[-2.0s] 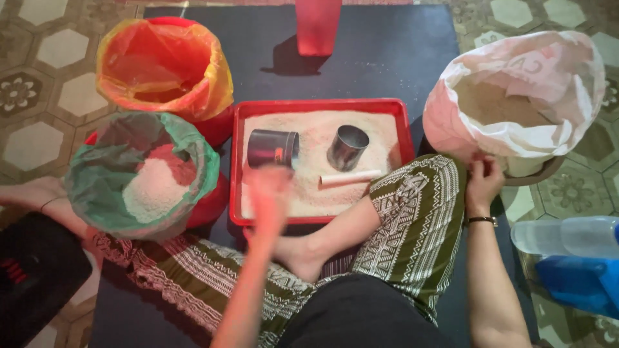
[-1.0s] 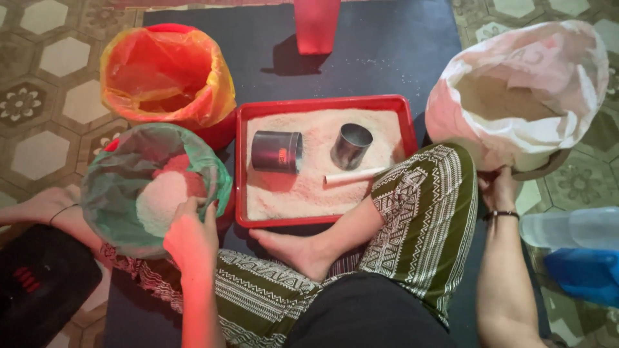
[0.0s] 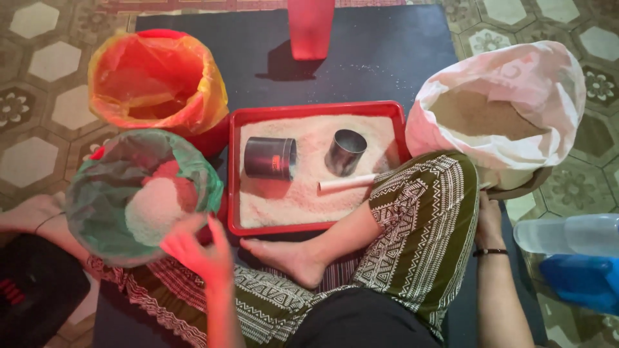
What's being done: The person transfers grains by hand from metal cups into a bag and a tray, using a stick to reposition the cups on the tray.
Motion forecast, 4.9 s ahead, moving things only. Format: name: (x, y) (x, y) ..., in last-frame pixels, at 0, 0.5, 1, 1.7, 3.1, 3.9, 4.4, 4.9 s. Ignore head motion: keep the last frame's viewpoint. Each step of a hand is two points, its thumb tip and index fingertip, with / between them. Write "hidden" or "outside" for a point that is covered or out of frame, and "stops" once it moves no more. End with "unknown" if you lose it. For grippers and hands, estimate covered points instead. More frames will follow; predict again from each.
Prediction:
dark metal tin with orange label: (270, 159) (270, 159) (271, 153) (281, 152) (265, 158) (275, 143) (309, 120) (311, 117)
shiny steel cup: (344, 152) (344, 152) (344, 149) (333, 150) (327, 145) stops
left hand: (212, 210)/(203, 213) (270, 198)/(255, 182) (294, 166)/(256, 146) (305, 166)/(269, 144) (278, 165)/(240, 166) (294, 159)/(246, 148) (323, 150)/(305, 114) (325, 147)/(307, 114)
right hand: (474, 188)/(471, 196) (465, 130)/(467, 126) (336, 164)/(338, 161) (344, 150)/(343, 152) (319, 174)/(322, 163) (350, 179)/(347, 173) (354, 188)/(347, 174) (350, 188)/(350, 176)

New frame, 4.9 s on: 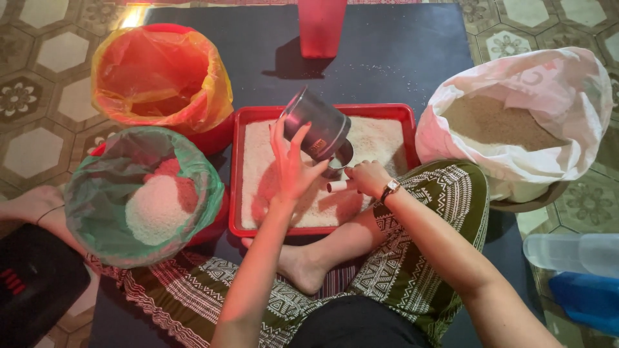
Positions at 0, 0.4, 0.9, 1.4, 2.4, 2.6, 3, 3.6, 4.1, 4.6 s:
dark metal tin with orange label: (315, 124) (281, 137) (273, 163) (274, 166) stops
shiny steel cup: (338, 158) (338, 158) (338, 158) (338, 158) (327, 163) (326, 164) (326, 166) (325, 170) stops
white stick: (352, 184) (362, 159) (339, 131) (343, 196) stops
white sack of grain in a basin: (513, 126) (513, 126) (513, 126) (513, 126) (515, 107) (509, 101) (508, 103) (515, 107) (535, 125) (554, 148)
left hand: (329, 155)/(311, 123) (311, 159)/(267, 140) (299, 181)/(256, 164) (295, 175)/(277, 165) (332, 188)/(331, 178) (331, 188)/(330, 179) (330, 191)/(329, 181) (332, 192)/(330, 184) (331, 194)/(329, 183) (330, 192)/(331, 189)
right hand: (354, 195)/(355, 182) (369, 166)/(366, 156) (346, 142)/(346, 129) (356, 168)/(356, 152) (515, 172)/(534, 166) (523, 160)/(534, 153) (548, 165)/(551, 161) (529, 179)/(518, 172) (517, 194)/(503, 189) (484, 206)/(487, 212)

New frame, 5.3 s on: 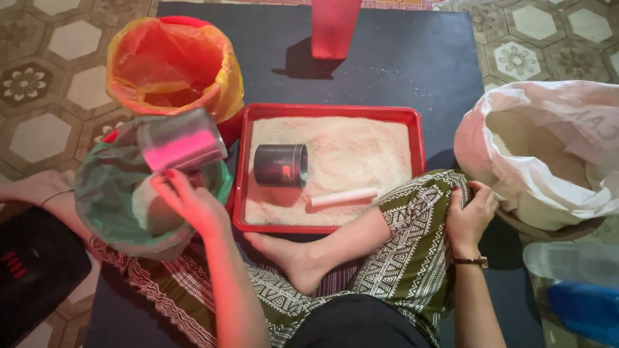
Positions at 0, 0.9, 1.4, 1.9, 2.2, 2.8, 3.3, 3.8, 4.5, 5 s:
shiny steel cup: (182, 141) (248, 132) (333, 167) (337, 170) (351, 161) stops
left hand: (170, 167)/(164, 164) (245, 161)/(244, 166) (335, 193)/(337, 186) (258, 183)/(243, 184) (258, 185)/(253, 186) stops
right hand: (454, 187)/(469, 184) (448, 186)/(461, 180) (344, 190)/(341, 181) (342, 187)/(336, 186) (350, 185)/(349, 171) stops

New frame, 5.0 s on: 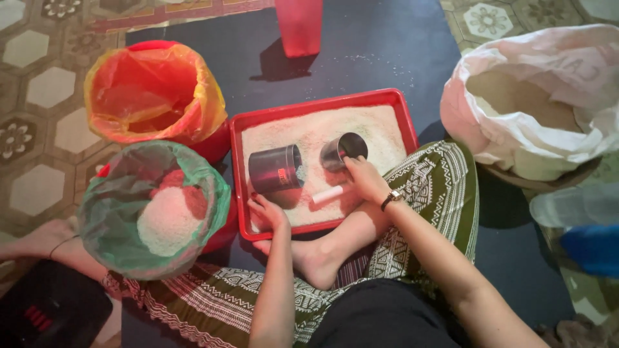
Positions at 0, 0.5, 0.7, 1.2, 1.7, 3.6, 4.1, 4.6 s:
right hand: (348, 180)/(345, 163) (345, 184)/(344, 160) (344, 179)/(341, 158) (339, 173)/(339, 158) (341, 167)/(343, 158) unknown

